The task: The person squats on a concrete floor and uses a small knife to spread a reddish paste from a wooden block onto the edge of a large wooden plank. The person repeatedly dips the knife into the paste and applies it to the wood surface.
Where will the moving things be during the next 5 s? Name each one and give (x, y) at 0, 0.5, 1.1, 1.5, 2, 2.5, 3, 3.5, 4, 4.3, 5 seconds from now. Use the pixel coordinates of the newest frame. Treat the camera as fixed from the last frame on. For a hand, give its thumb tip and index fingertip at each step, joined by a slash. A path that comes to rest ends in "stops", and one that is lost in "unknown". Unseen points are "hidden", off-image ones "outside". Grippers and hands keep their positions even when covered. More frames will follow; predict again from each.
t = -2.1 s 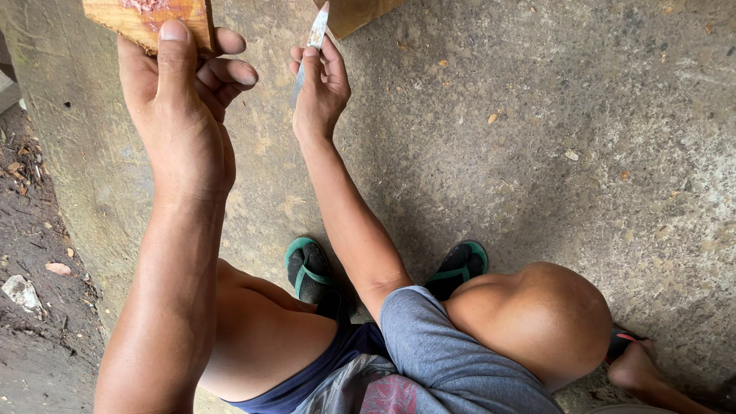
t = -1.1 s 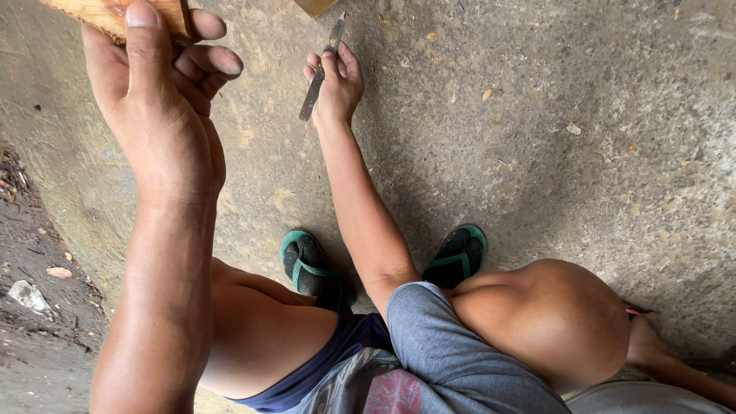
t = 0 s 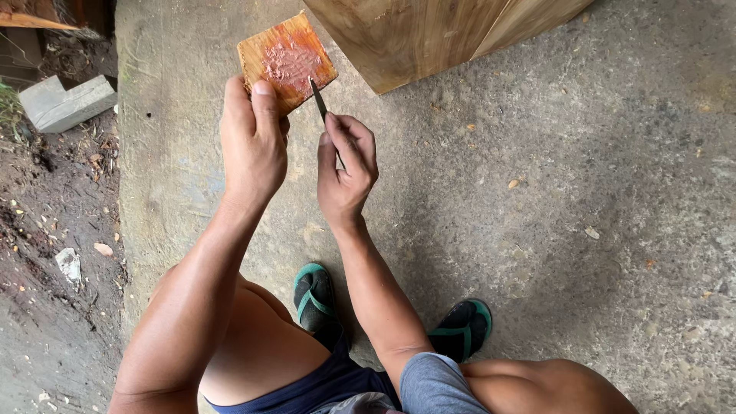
small wooden block with reddish paste: (287, 62) (276, 58) (271, 47) (268, 38) (292, 47) (300, 48) (278, 45) (320, 77) (326, 77) (328, 79) (337, 85)
small metal knife: (327, 122) (317, 122) (352, 131) (355, 125) (363, 110) (350, 118) (361, 121) (375, 122) (382, 115) (359, 108) (367, 121)
left hand: (263, 81)/(268, 91) (253, 73)/(262, 92) (241, 68)/(254, 86) (246, 63)/(253, 66) (273, 66)/(271, 70) (283, 68)/(274, 66) (260, 60)/(262, 69) (309, 93)/(298, 97) (315, 91)/(304, 98) (320, 93)/(309, 95) (332, 94)/(317, 94)
right hand: (329, 135)/(331, 114) (320, 149)/(319, 122) (352, 134)/(351, 126) (355, 131)/(358, 119) (365, 118)/(372, 102) (354, 124)/(359, 109) (362, 129)/(365, 117) (379, 119)/(388, 108) (386, 113)/(393, 104) (366, 101)/(378, 91) (369, 111)/(381, 103)

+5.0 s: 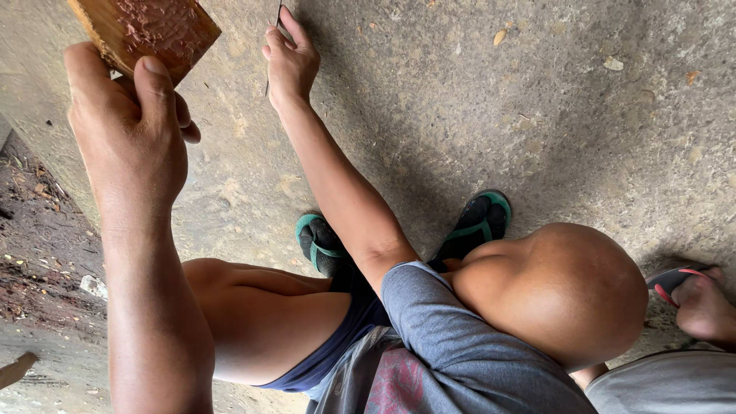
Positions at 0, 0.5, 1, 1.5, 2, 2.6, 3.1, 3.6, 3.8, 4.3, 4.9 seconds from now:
small wooden block with reddish paste: (147, 30) (161, 27) (165, 29) (163, 29) (159, 28) (155, 30) (152, 29) (149, 30) (158, 34) stops
small metal knife: (275, 44) (268, 34) (271, 35) (277, 46) (269, 31) (269, 28) (271, 23) (282, 32) (281, 35) (285, 29) (294, 23)
left hand: (145, 49)/(131, 57) (159, 49)/(144, 57) (166, 48)/(146, 57) (158, 49)/(141, 58) (159, 53)/(143, 64) (155, 50)/(137, 62) (147, 54)/(136, 66) (143, 50)/(132, 61) (152, 53)/(140, 65) (156, 56)/(143, 68) (156, 57)/(147, 67)
right hand: (270, 29)/(281, 10) (273, 27)/(278, 9) (280, 23)/(284, 7) (275, 25)/(284, 12) (273, 17)/(282, 3) (275, 9)/outside (277, 5)/outside (290, 26)/(294, 13) (288, 26)/(294, 14) (295, 22)/(294, 15) outside/(303, 0)

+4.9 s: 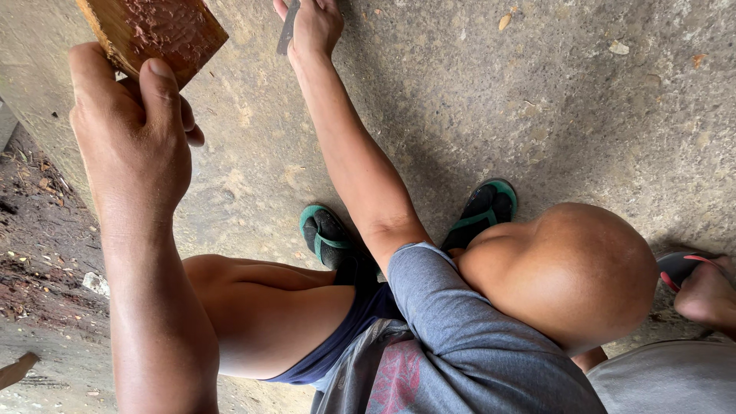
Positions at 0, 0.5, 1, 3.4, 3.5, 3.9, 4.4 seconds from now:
small wooden block with reddish paste: (153, 31) (157, 32) (164, 32) (177, 41) (178, 42) (177, 47) (146, 36)
small metal knife: (292, 14) (266, 14) (288, 28) (282, 19) (281, 19) (272, 26) (316, 61)
left hand: (148, 52)/(139, 63) (156, 57)/(143, 70) (160, 51)/(148, 71) (174, 61)/(161, 73) (175, 63)/(161, 75) (166, 67)/(158, 80) (140, 84)/(128, 87)
right hand: outside outside outside outside outside outside (329, 27)/(306, 4)

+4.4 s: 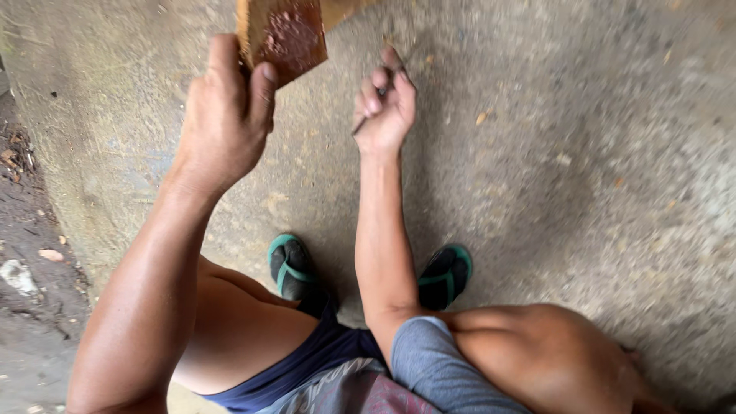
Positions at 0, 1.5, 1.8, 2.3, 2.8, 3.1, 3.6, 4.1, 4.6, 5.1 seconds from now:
small wooden block with reddish paste: (284, 34) (327, 56) (323, 52) (296, 21) (284, 6) (298, 22) (286, 14) (283, 18) (279, 10) (288, 23)
small metal knife: (381, 94) (441, 125) (437, 122) (420, 88) (387, 82) (380, 79) (382, 77) (358, 92) (339, 100) (355, 83)
left hand: (263, 67)/(249, 66) (316, 86)/(296, 83) (314, 84)/(296, 81) (281, 65)/(268, 65) (271, 56)/(265, 50) (280, 64)/(273, 67) (269, 62)/(267, 55) (268, 65)/(265, 66) (267, 59)/(262, 54) (265, 60)/(259, 57)
right hand: (400, 73)/(388, 51) (416, 93)/(417, 112) (425, 96)/(414, 92) (404, 83)/(410, 50) (393, 86)/(393, 64) (387, 84)/(386, 60) (386, 84)/(385, 61) (361, 96)/(358, 71) (348, 102)/(343, 75) (361, 90)/(359, 65)

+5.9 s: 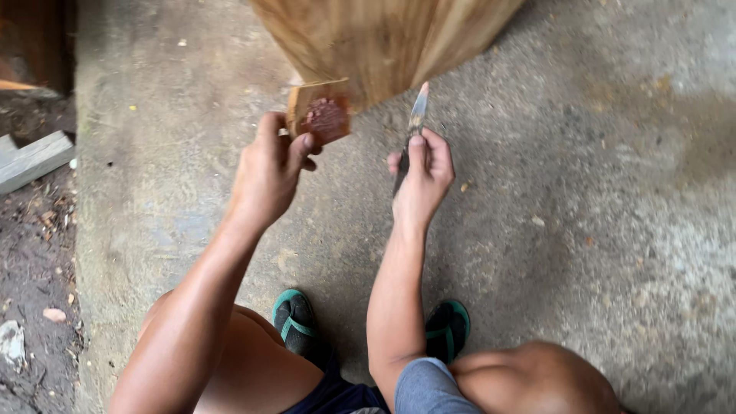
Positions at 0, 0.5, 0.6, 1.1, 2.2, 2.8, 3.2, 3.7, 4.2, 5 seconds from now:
small wooden block with reddish paste: (320, 112) (355, 121) (376, 129) (491, 157) (443, 124) (467, 209) (464, 206) (469, 210) (476, 214) (475, 216)
small metal knife: (411, 138) (385, 154) (387, 162) hidden hidden (357, 126) (357, 115) (357, 111) (369, 115) (362, 117)
left hand: (310, 135)/(297, 126) (348, 152)/(342, 146) (365, 155)/(364, 148) (474, 185)/(468, 176) (412, 161)/(414, 164) (445, 228)/(439, 228) (446, 226)/(441, 228) (452, 230)/(443, 231) (458, 233)/(448, 233) (457, 236)/(448, 236)
right hand: (411, 140)/(412, 131) (392, 153)/(390, 141) (396, 155)/(391, 146) (401, 177)/(390, 172) (398, 142)/(385, 148) (361, 125)/(367, 118) (361, 115)/(370, 106) (356, 108)/(366, 101) (357, 117)/(370, 110) (367, 117)/(378, 108)

